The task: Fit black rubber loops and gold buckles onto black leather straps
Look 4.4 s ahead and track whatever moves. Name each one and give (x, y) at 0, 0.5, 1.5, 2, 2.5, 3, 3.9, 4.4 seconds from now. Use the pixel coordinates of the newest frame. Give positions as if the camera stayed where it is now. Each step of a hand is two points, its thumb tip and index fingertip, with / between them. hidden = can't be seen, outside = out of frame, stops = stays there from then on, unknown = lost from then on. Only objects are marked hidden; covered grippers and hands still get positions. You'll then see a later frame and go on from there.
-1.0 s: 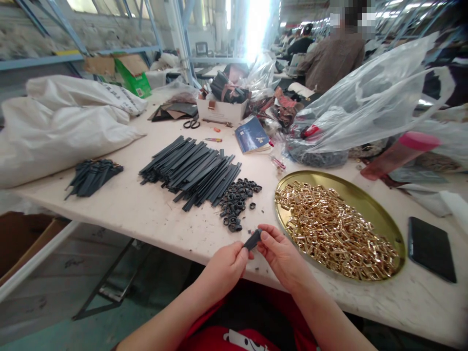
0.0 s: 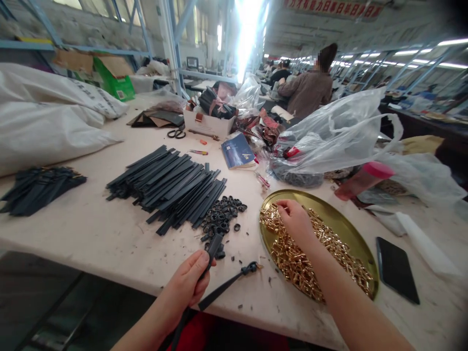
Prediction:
black leather strap: (208, 259) (229, 264) (228, 284) (233, 292) (240, 298) (247, 320) (229, 272) (223, 256)
gold buckle: hidden hidden (241, 294) (244, 280) (229, 304) (232, 318) hidden hidden
black rubber loop: (237, 227) (237, 227) (237, 227) (237, 227) (237, 227) (237, 227) (237, 228) (239, 237)
left hand: (212, 254)/(214, 267) (229, 263)/(231, 279) (235, 301)/(237, 299) (228, 302)/(230, 314) (237, 310)/(235, 325) (234, 321)/(233, 339) (228, 277)/(228, 284) (223, 257)/(220, 266)
right hand: (279, 208)/(274, 207) (268, 220)/(265, 224) (244, 304)/(240, 268) (247, 281)/(243, 267) (244, 296)/(239, 310) (240, 321)/(240, 317) (239, 231)/(239, 232) (233, 247)/(242, 247)

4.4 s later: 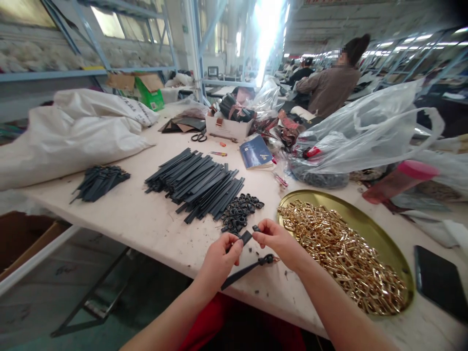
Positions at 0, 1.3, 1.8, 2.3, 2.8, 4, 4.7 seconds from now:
black leather strap: (242, 241) (248, 277) (255, 279) (261, 317) (260, 276) (229, 254) (229, 254)
black leather strap: hidden hidden hidden hidden hidden (232, 303) (221, 270)
gold buckle: hidden (256, 275) (273, 271) (273, 306) (275, 270) hidden (261, 249)
black rubber loop: (256, 229) (256, 283) (257, 277) hidden hidden hidden hidden
left hand: (242, 241)/(239, 249) (250, 278)/(242, 270) (259, 289)/(261, 280) (266, 330)/(267, 304) (260, 279)/(258, 295) (252, 284)/(253, 285) (235, 245)/(239, 243)
right hand: (250, 234)/(259, 235) (258, 280)/(254, 280) (262, 271)/(267, 267) (263, 312)/(261, 316) (265, 266)/(256, 261) (258, 245)/(255, 247) (256, 210)/(258, 212)

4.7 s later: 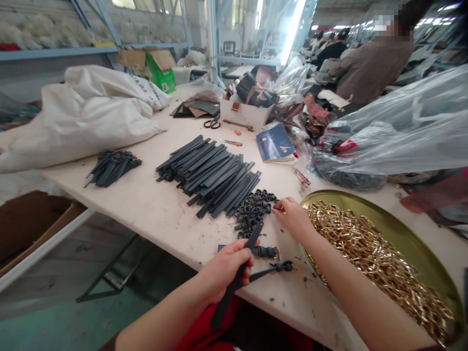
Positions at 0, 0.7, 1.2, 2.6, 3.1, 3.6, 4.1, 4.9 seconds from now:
black leather strap: (237, 276) (278, 280) (272, 260) (272, 285) (271, 299) (276, 284) (280, 296) (283, 304)
black rubber loop: (276, 207) (287, 278) hidden hidden hidden hidden hidden hidden
gold buckle: hidden hidden hidden (292, 285) (281, 284) (270, 287) (273, 303) (270, 305)
left hand: (254, 251)/(258, 248) (277, 292)/(277, 301) (270, 263)/(267, 277) (269, 296)/(268, 306) (274, 309)/(275, 318) (275, 300)/(274, 308) (279, 307)/(277, 316) (277, 316)/(267, 329)
right hand: (275, 210)/(277, 212) (279, 284)/(276, 274) (314, 234)/(311, 235) (299, 288)/(293, 291) (286, 286)/(277, 281) (278, 286)/(278, 291) (285, 291)/(281, 302) (277, 308)/(281, 314)

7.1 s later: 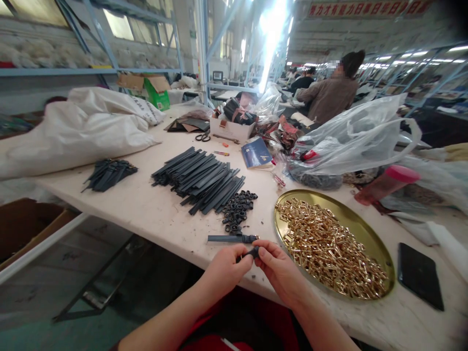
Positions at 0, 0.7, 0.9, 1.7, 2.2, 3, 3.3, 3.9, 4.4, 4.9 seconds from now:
black leather strap: (249, 254) (248, 252) (249, 256) (253, 265) (253, 278) (237, 256) (238, 255) (252, 244) stops
black leather strap: hidden hidden hidden hidden hidden hidden hidden (251, 233) (230, 248) (230, 259)
gold buckle: hidden (247, 258) (247, 258) (270, 258) (267, 278) hidden hidden hidden hidden hidden
black rubber loop: (255, 253) (251, 251) (251, 255) (256, 264) hidden hidden hidden hidden hidden hidden
black rubber loop: hidden hidden hidden hidden hidden hidden hidden hidden (251, 204) (262, 217)
left hand: (252, 257)/(253, 268) (246, 255)/(248, 253) (247, 259)/(249, 254) (255, 272)/(250, 269) (254, 284)/(254, 280) (231, 214)/(229, 215) (210, 199)/(208, 199) (249, 265)/(256, 253) (240, 230)/(246, 233) (242, 235)/(253, 248)
right hand: (258, 251)/(254, 245) (254, 248)/(247, 247) (258, 250)/(246, 249) (259, 258)/(265, 265) (258, 280)/(256, 284) (252, 238)/(250, 234) (255, 239)/(253, 233) (251, 218)/(254, 220) (251, 207)/(250, 206) (262, 214)/(264, 223)

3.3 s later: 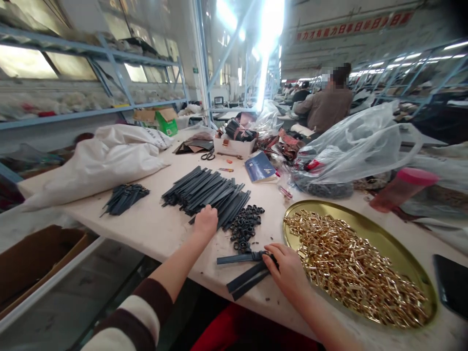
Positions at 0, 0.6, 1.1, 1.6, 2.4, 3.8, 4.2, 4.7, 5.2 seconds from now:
black leather strap: (249, 275) (260, 263) stops
black leather strap: hidden (260, 250) (240, 266) (241, 278) (240, 326) (264, 258) (263, 268) (266, 275) (261, 278)
black rubber loop: hidden hidden (259, 219) (271, 232) (268, 266) hidden hidden hidden hidden
gold buckle: hidden hidden hidden hidden hidden (287, 227) (273, 260) (274, 267) (267, 274)
left hand: (218, 216)/(216, 216) (260, 286)/(267, 272) (248, 247)/(256, 251) (250, 252)/(263, 267) (265, 278)/(269, 292) (260, 262)/(263, 272) (263, 272)/(262, 288) (264, 281)/(264, 296) (261, 280)/(263, 296)
right hand: (265, 256)/(264, 249) (259, 234)/(263, 235) (259, 222)/(258, 221) (270, 229)/(273, 238) (268, 261)/(266, 265) (289, 231)/(289, 234) (277, 259)/(273, 253) (275, 268)/(269, 255) (270, 271)/(259, 265)

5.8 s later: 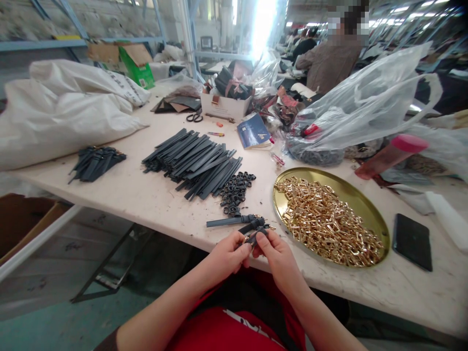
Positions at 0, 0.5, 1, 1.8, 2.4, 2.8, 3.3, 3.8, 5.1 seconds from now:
black leather strap: (256, 236) (255, 236) (255, 240) (235, 203) (247, 229) (246, 236) (243, 238) (249, 239) (254, 265)
gold buckle: (249, 242) (247, 240) (244, 239) hidden hidden (243, 242) (246, 235) (270, 229) (273, 262)
black rubber loop: hidden hidden hidden (253, 182) (252, 225) (249, 234) (252, 240) (254, 237) hidden
left hand: (253, 244)/(251, 250) (250, 243)/(249, 251) (254, 246)/(243, 253) (233, 201)/(233, 214) (248, 228)/(243, 242) (243, 240)/(248, 233) (247, 238)/(241, 235) (254, 242)/(251, 240) (255, 270)/(249, 283)
right hand: (258, 233)/(253, 242) (252, 239)/(252, 241) (249, 243)/(252, 245) (253, 182)/(253, 185) (254, 220)/(253, 226) (253, 230)/(254, 236) (252, 233)/(245, 239) (259, 227)/(265, 232) (261, 258)/(257, 261)

